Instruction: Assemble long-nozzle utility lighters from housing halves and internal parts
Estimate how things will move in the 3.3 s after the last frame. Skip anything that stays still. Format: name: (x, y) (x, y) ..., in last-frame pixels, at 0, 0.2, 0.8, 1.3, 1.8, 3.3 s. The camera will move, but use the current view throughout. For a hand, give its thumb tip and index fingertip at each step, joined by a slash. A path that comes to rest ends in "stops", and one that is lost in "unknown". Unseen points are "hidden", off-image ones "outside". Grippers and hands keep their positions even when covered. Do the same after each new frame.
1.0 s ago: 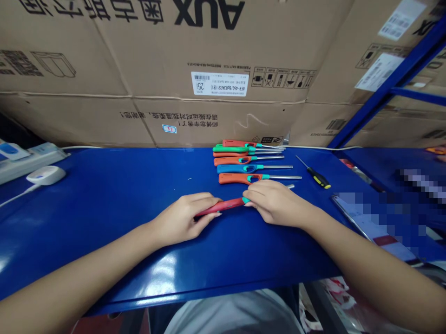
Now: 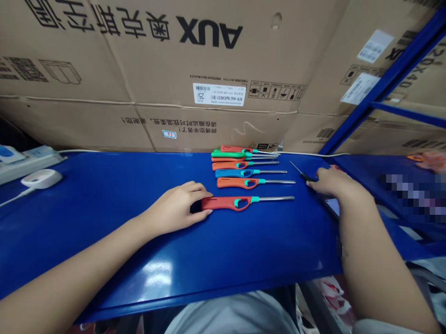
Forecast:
red long-nozzle lighter: (241, 202) (241, 202) (242, 205) (233, 208) (252, 211) (252, 211)
black and yellow screwdriver: (307, 178) (307, 177) (216, 179) (207, 184) (251, 163) (252, 174)
left hand: (210, 210)/(214, 199) (210, 209)/(214, 199) (219, 212)/(224, 200) (217, 216)/(224, 203) (222, 222)/(230, 206) (223, 213)/(223, 197)
right hand: (307, 182)/(315, 178) (310, 186)/(313, 184) (226, 179)/(224, 177) (218, 185)/(216, 180) (267, 147)/(260, 155) (264, 156)/(259, 164)

